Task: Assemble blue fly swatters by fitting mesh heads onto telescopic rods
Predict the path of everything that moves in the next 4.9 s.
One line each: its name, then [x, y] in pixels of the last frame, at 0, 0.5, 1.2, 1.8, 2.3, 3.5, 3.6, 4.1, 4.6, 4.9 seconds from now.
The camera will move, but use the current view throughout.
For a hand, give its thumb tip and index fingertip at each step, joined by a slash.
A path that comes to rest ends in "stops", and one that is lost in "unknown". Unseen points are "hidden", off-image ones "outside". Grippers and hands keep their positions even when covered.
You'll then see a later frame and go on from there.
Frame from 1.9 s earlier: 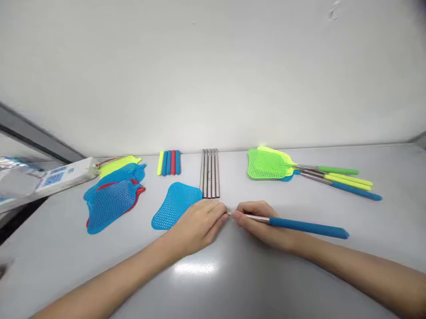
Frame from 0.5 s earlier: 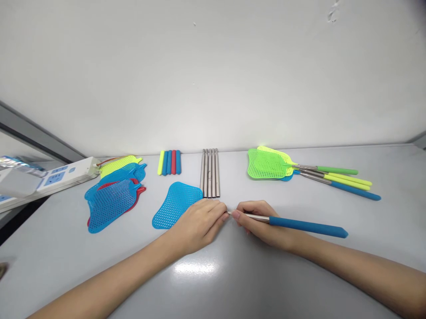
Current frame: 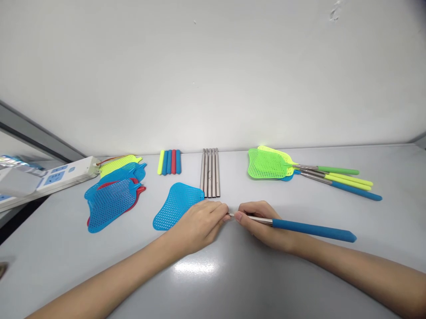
blue mesh swatter head: [176, 206] [178, 200] stops

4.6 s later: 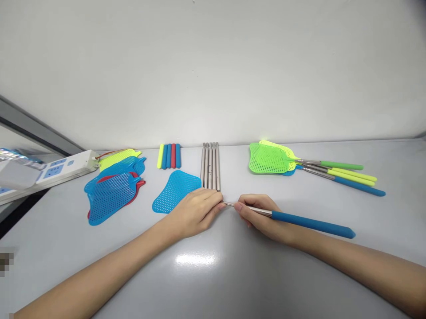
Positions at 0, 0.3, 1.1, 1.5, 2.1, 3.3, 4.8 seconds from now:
right hand: [236, 205]/[249, 221] [235, 204]/[249, 221] [240, 205]/[258, 219] [241, 204]/[258, 219] [240, 205]/[257, 219] [239, 202]/[254, 222] [240, 203]/[253, 223]

